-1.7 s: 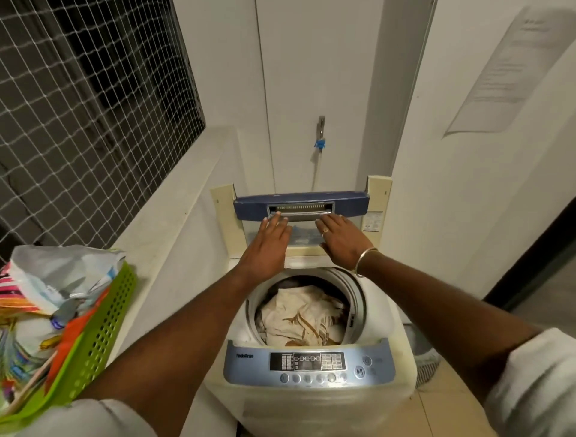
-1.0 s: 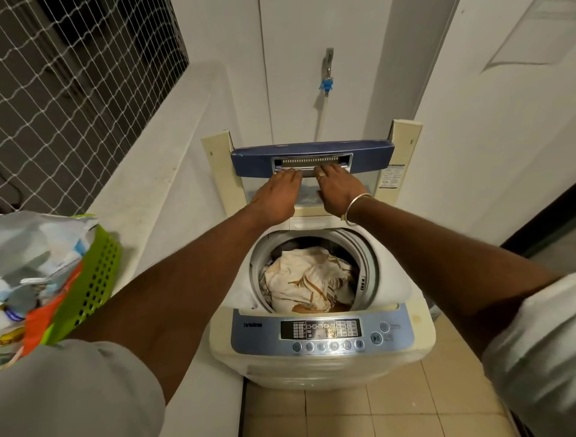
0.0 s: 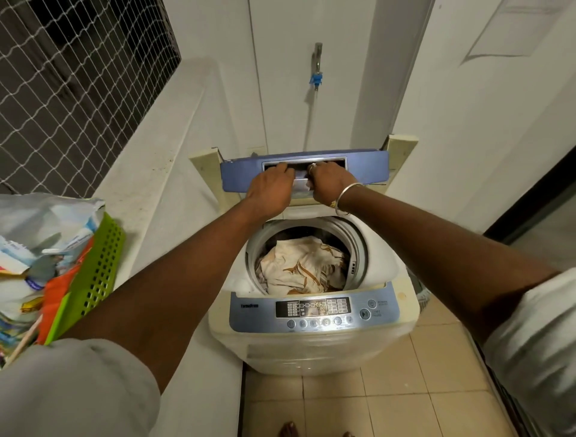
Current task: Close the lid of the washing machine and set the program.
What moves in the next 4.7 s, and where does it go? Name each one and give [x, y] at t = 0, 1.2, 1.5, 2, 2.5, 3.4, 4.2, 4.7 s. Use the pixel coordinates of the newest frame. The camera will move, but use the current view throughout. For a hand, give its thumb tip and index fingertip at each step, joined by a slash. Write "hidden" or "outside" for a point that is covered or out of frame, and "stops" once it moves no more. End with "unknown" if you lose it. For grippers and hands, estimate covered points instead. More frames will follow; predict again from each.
blue and cream washing machine lid with clear window: [304, 185] [306, 232] stops
left hand: [282, 190]/[287, 183] [298, 284]/[295, 286] [298, 285]/[296, 287] [299, 283]/[297, 286] [298, 283]/[297, 287] [300, 313]/[300, 291] [317, 346]/[300, 317] [320, 353]/[301, 322]
right hand: [315, 185]/[313, 183] [325, 286]/[321, 289] [321, 287]/[316, 285] [320, 286]/[318, 279] [322, 285]/[322, 279] [323, 303]/[324, 288] [332, 343]/[343, 308] [332, 354]/[341, 316]

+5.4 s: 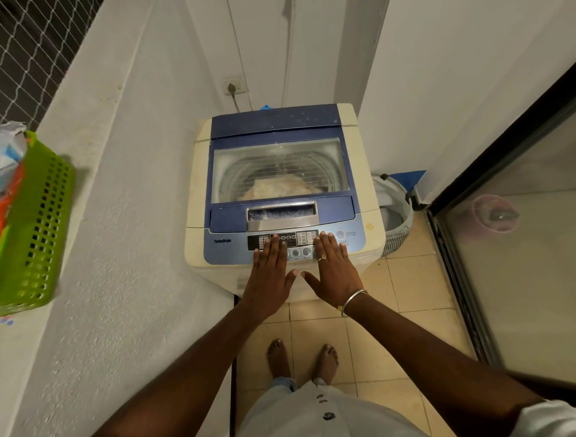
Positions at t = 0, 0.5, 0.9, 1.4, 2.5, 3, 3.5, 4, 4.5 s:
left hand: [297, 270]/[283, 243] [321, 260]/[310, 235] [325, 257]/[313, 233] [311, 262]/[299, 236] [294, 268]/[278, 241] [294, 268]/[278, 241] [294, 267]/[278, 240] [284, 268]/[268, 243] [282, 296]/[268, 270]
right hand: [303, 271]/[319, 237] [320, 262]/[338, 232] [322, 260]/[341, 232] [313, 263]/[331, 234] [317, 259]/[332, 242] [322, 248]/[332, 243] [318, 263]/[330, 240] [299, 265]/[313, 235] [298, 298]/[306, 266]

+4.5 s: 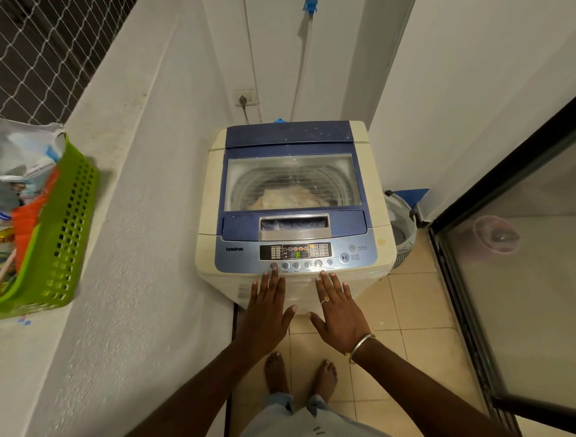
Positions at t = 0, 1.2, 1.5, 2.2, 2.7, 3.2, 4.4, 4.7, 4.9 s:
left hand: [294, 307]/[280, 280] [295, 312]/[279, 282] [290, 316]/[275, 285] [290, 322]/[274, 288] [276, 311]/[265, 284] [272, 303]/[260, 278] [303, 325]/[281, 287] [313, 333]/[289, 292] [315, 330]/[291, 289]
right hand: [310, 310]/[319, 278] [299, 323]/[308, 286] [295, 325]/[305, 288] [295, 336]/[305, 297] [278, 306]/[284, 272] [283, 312]/[284, 274] [313, 336]/[328, 293] [318, 343]/[332, 300] [318, 339]/[332, 297]

